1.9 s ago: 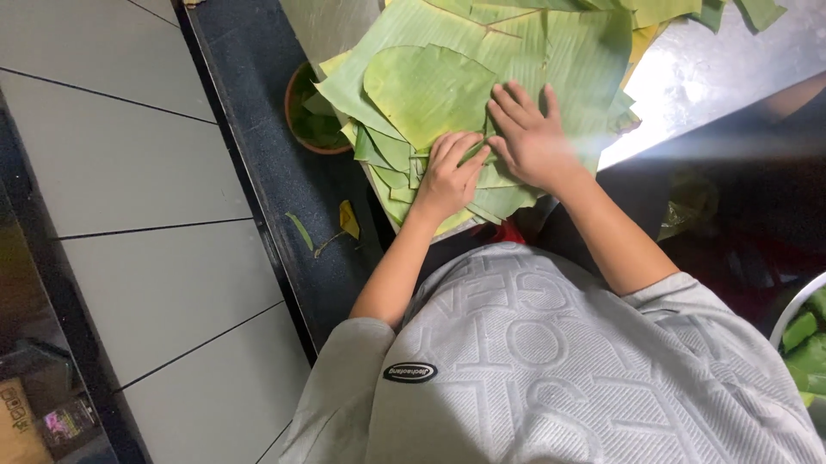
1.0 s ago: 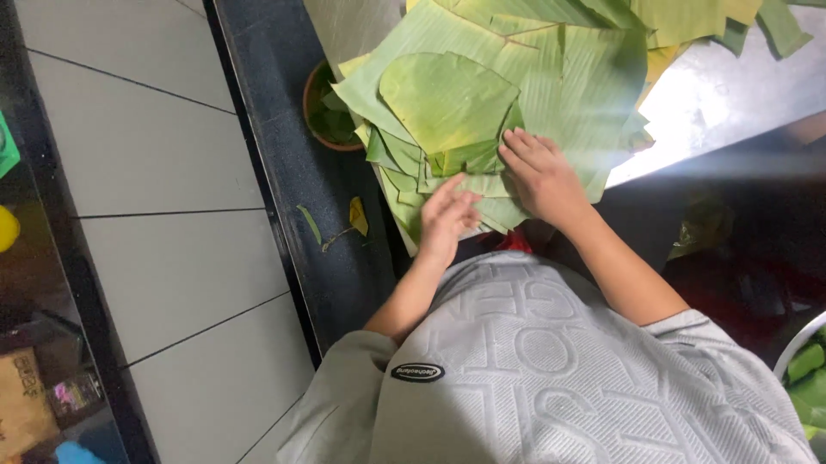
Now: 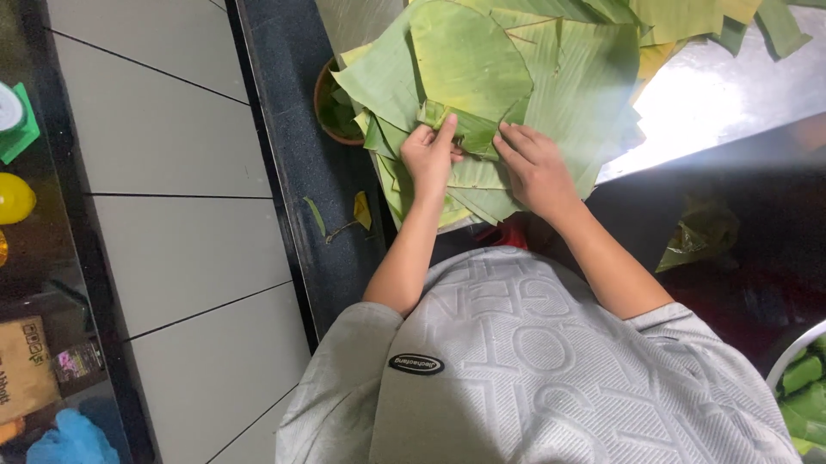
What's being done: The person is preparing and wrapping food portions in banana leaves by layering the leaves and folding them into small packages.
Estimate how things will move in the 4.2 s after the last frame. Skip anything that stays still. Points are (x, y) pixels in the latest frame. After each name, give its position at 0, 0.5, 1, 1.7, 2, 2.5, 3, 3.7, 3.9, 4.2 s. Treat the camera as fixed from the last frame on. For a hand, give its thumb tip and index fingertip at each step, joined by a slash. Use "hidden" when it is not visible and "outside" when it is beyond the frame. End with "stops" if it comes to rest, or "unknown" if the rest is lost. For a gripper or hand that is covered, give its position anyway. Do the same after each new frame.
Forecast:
yellow-green banana leaf wrapper: (472, 80) (463, 85) (464, 86) (480, 94) (480, 94) (484, 115) (486, 114) (472, 119) (467, 121) (462, 126)
left hand: (453, 118)/(450, 135) (444, 122)/(432, 147) (445, 130)/(442, 139) (447, 151)/(459, 125) (429, 159)/(462, 126) (444, 168)/(459, 146) (444, 138)/(453, 124) (448, 127)/(449, 128) (445, 132)/(445, 136) (446, 139)/(444, 139)
right hand: (506, 156)/(494, 140) (506, 156)/(490, 144) (507, 157)/(489, 145) (506, 156)/(490, 143) (509, 162)/(491, 145) (507, 182)/(491, 161) (514, 146)/(505, 134) (508, 125)/(518, 119) (504, 137)/(512, 127) (497, 155)/(504, 131)

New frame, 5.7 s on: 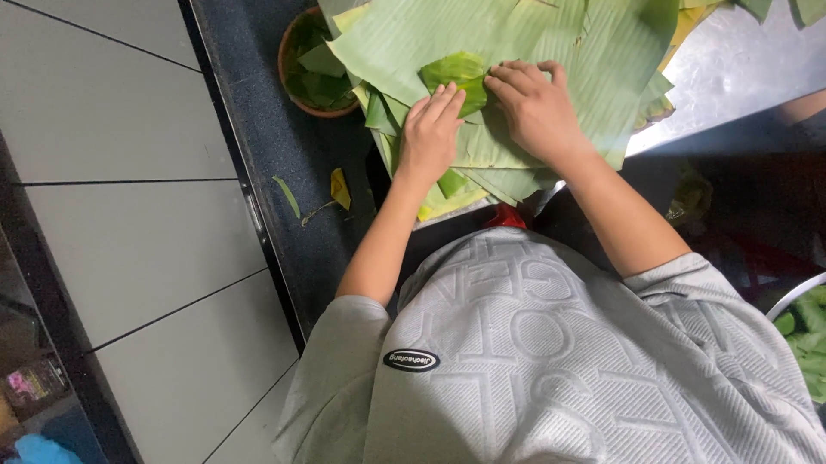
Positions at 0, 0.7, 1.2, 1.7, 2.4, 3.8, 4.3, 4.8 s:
yellow-green banana leaf wrapper: (461, 82) (478, 92) (500, 105) (544, 145) (542, 165) (550, 158) stops
left hand: (461, 118)/(463, 92) (453, 112)/(468, 86) (477, 121)/(480, 96) (511, 152)/(534, 143) (502, 174)/(532, 171) (488, 132)/(509, 121) (509, 153)/(508, 115) (513, 139)/(523, 116)
right hand: (493, 97)/(487, 77) (503, 86)/(489, 70) (516, 106)/(518, 97) (547, 136)/(570, 113) (570, 169)/(563, 151) (569, 185)/(570, 173) (566, 181)/(565, 174) (572, 175)/(568, 160)

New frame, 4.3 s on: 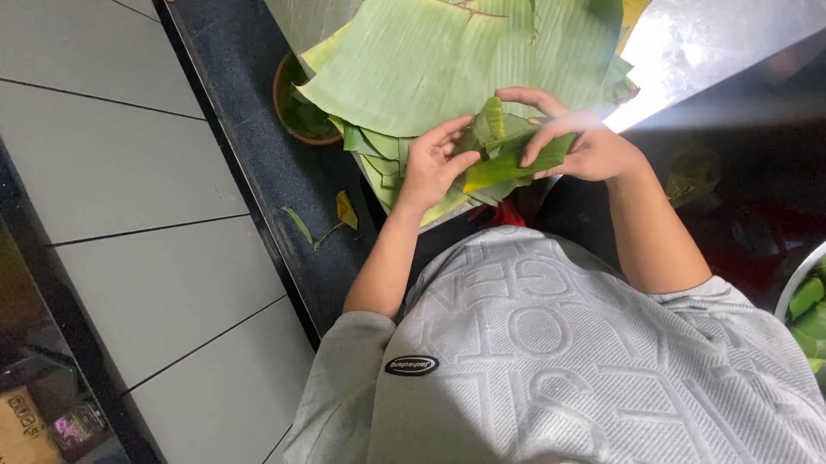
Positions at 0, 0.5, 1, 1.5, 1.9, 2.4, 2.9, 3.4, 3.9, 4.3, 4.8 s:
yellow-green banana leaf wrapper: (508, 152) (512, 149) (510, 157) (509, 146) (518, 149) (510, 148) (527, 138) (521, 131) (510, 126) (477, 108) (477, 91)
left hand: (479, 154)/(472, 118) (476, 140)/(482, 117) (500, 156)/(491, 136) (483, 142)/(495, 130) (482, 135)/(495, 135) (495, 137)/(495, 129) (482, 159)/(496, 131) (486, 119)/(485, 113) (466, 119)/(470, 99) (455, 106)/(428, 75) (465, 144)/(475, 139)
right hand: (531, 173)/(527, 167) (537, 167)/(530, 153) (525, 174)/(520, 162) (525, 165)/(523, 155) (535, 151)/(530, 140) (530, 160)/(525, 149) (552, 132)/(542, 120) (552, 132)/(541, 123) (539, 151)/(541, 135) (509, 144)/(513, 132) (508, 143)/(509, 137)

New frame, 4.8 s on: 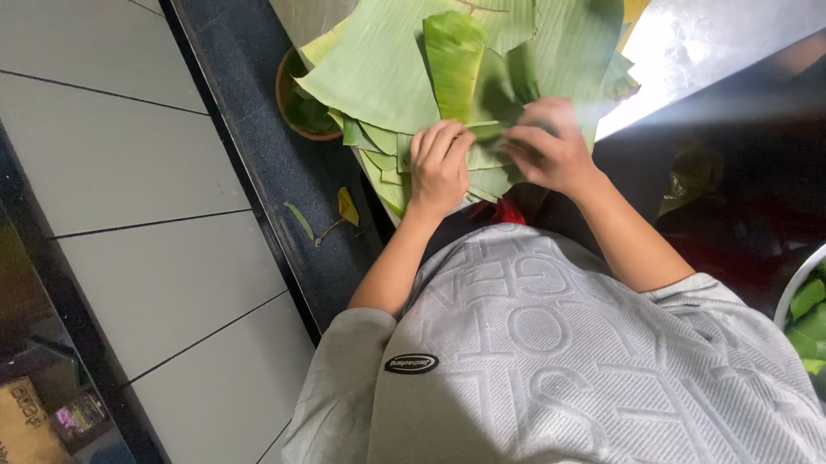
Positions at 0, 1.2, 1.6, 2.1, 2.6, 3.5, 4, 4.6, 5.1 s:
yellow-green banana leaf wrapper: (475, 88) (457, 87) (472, 84) (469, 93) (470, 92) (474, 102) (469, 97) stops
left hand: (463, 141)/(473, 136) (412, 125)/(413, 112) (407, 103)/(412, 95) (431, 118)/(422, 96) (484, 201)/(474, 173) (460, 191)/(461, 196) (458, 185)/(458, 188) (452, 177)/(452, 177) (468, 174)/(474, 162)
right hand: (506, 140)/(507, 134) (507, 134)/(496, 136) (483, 168)/(476, 141) (472, 188)/(467, 175) (479, 197)/(474, 166) (497, 149)/(504, 148) (482, 172)/(479, 141) (491, 181)/(477, 167) (489, 170)/(481, 154)

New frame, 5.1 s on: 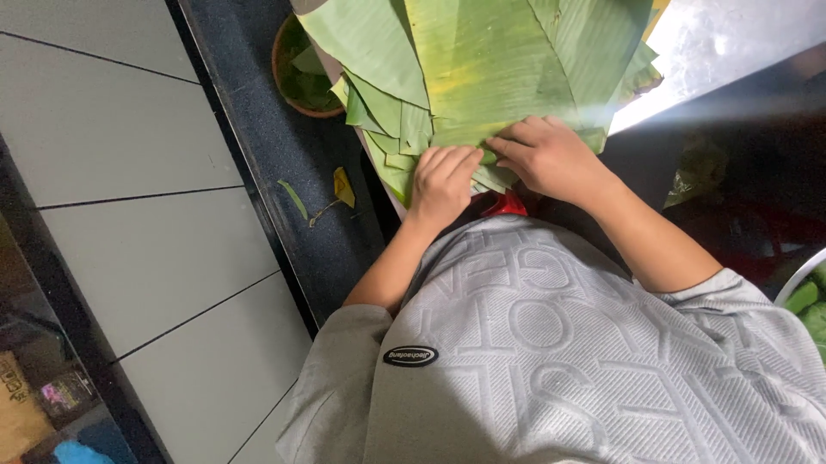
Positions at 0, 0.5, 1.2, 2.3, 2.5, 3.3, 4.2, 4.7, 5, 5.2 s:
yellow-green banana leaf wrapper: (484, 77) (475, 68) (472, 60) (475, 42) (473, 39) (463, 41) (462, 45) (456, 42) (458, 46) (453, 55)
left hand: (476, 165)/(482, 152) (469, 134)/(471, 130) (470, 133)/(471, 120) (452, 103)/(470, 94) (450, 98)/(469, 93) (449, 106)/(471, 96) (454, 102)/(481, 82) (525, 62)/(504, 1) (438, 69)/(441, 71) (441, 159)/(450, 151)
right hand: (498, 161)/(490, 144) (504, 121)/(494, 120) (488, 125)/(492, 120) (550, 93)/(540, 107) (540, 69)/(546, 102) (507, 114)/(509, 73) (479, 146)/(487, 89) stops

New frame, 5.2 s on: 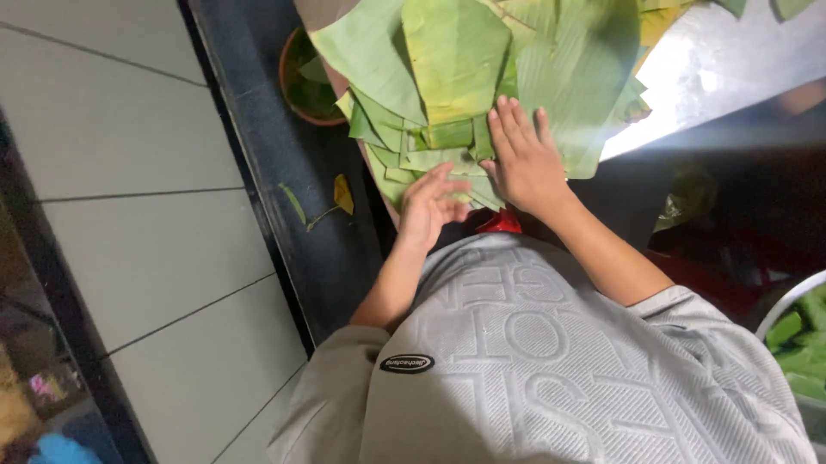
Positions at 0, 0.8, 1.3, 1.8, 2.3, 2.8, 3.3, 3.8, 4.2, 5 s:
yellow-green banana leaf wrapper: (458, 75) (471, 70) (469, 69) (465, 74) (463, 69) (462, 72) (466, 75) (465, 76) (487, 76) (487, 87)
left hand: (441, 172)/(450, 165) (446, 117)/(450, 157) (437, 116)/(436, 148) (447, 125)/(445, 128) (466, 152)/(448, 129) (450, 161)/(448, 121) (443, 163)/(451, 122) (453, 160)/(449, 128) (436, 138)/(404, 103) (467, 171)/(457, 148)
right hand: (481, 162)/(490, 112) (487, 161)/(498, 110) (487, 161)/(498, 110) (488, 161)/(496, 112) (488, 162)/(496, 112) (508, 156)/(498, 115) (519, 152)/(502, 126) (511, 151)/(504, 128) (563, 106)/(634, 53) (486, 170)/(494, 143)

